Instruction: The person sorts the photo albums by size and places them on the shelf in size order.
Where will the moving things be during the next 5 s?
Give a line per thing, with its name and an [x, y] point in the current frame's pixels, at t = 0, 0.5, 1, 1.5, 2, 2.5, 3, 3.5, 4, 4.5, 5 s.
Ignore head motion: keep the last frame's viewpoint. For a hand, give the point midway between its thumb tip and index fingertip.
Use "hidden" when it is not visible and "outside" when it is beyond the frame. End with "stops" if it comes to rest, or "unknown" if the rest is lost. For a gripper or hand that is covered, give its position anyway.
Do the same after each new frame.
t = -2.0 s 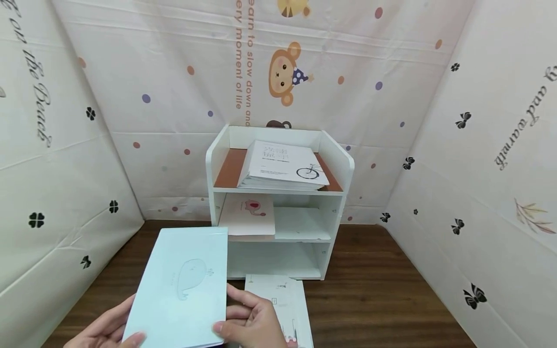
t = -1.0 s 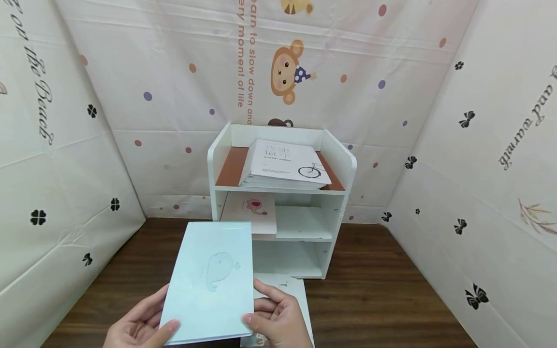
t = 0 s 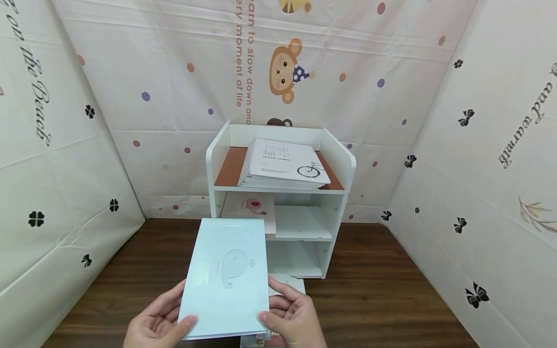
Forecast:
light blue whale photo album stack: [228, 274] [237, 273] [249, 271] [259, 268] [270, 263] [278, 258] [289, 256] [298, 255] [307, 253] stops
left hand: [193, 297] [203, 297] [217, 296] [229, 292] [242, 286] [252, 279] [264, 277] [274, 277] [284, 275] [288, 275] [290, 275]
right hand: [263, 298] [272, 297] [283, 294] [295, 292] [307, 289] [312, 281] [323, 280] [332, 281] [342, 279] [346, 279] [347, 278]

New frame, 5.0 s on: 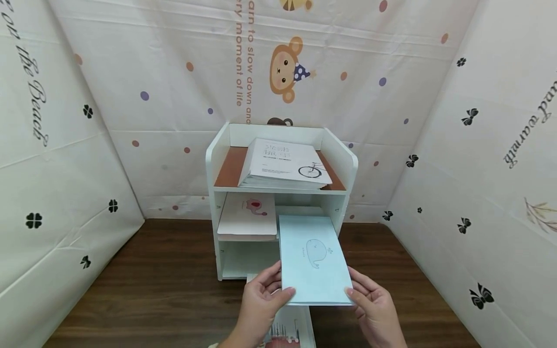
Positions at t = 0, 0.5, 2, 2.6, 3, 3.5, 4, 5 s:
light blue whale photo album stack: [312, 257] [311, 254] [309, 246] [309, 243] [309, 242] [309, 240] stops
left hand: [291, 277] [289, 274] [288, 264] [288, 260] stops
right hand: [349, 281] [349, 277] [345, 265] [344, 262] stops

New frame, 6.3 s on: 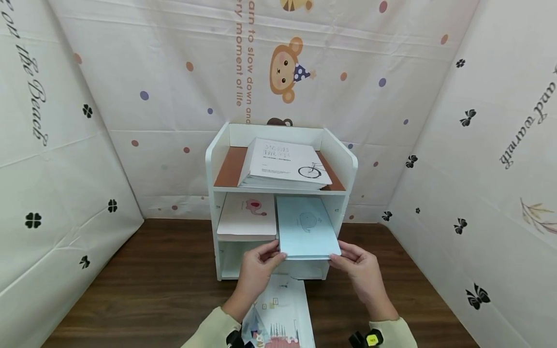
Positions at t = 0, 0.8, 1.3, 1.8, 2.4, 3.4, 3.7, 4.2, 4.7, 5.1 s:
left hand: [285, 250] [286, 252] [285, 248] [285, 246] [285, 245] [281, 251] [277, 256] [268, 267] [260, 276] [255, 286]
right hand: [336, 251] [333, 251] [333, 249] [333, 247] [334, 245] [331, 250] [327, 254] [319, 267] [314, 277] [313, 287]

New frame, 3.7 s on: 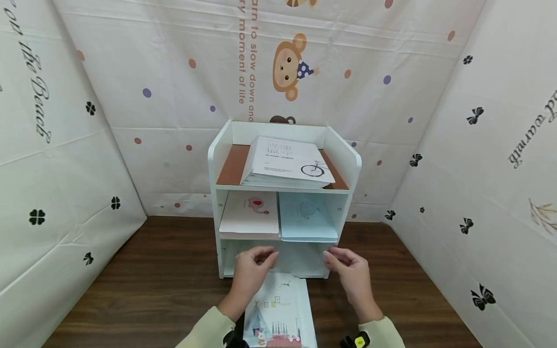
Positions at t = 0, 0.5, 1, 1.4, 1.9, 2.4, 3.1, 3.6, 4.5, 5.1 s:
left hand: [279, 255] [271, 265] [263, 275] [257, 285] [249, 292] [248, 301] [255, 316] [264, 314] [261, 305] [259, 306]
right hand: [329, 254] [322, 266] [316, 277] [315, 286] [314, 298] [317, 302] [315, 306] [314, 304] [307, 307] [301, 307]

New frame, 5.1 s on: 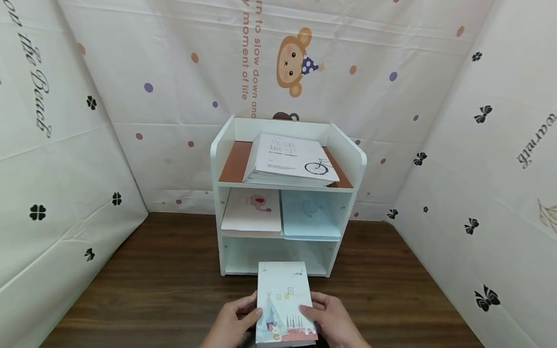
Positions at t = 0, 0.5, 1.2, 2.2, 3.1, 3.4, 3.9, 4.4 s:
small tent-illustrated photo album stack: [285, 303] [284, 297] [283, 291] [280, 285] [278, 282] [277, 282] [275, 280] [276, 277]
left hand: [261, 304] [260, 301] [258, 302] [254, 297] [253, 296] [253, 296] [252, 293] [254, 289]
right hand: [303, 306] [302, 300] [306, 287] [308, 299] [305, 298] [303, 298] stops

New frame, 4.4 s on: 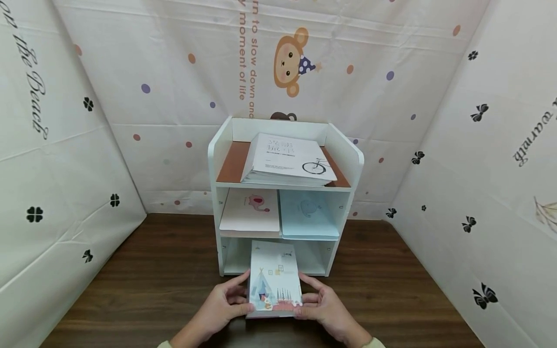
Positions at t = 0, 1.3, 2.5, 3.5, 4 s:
small tent-illustrated photo album stack: [274, 277] [275, 279] [275, 271] [275, 265] [274, 266]
left hand: [253, 290] [256, 289] [257, 282] stops

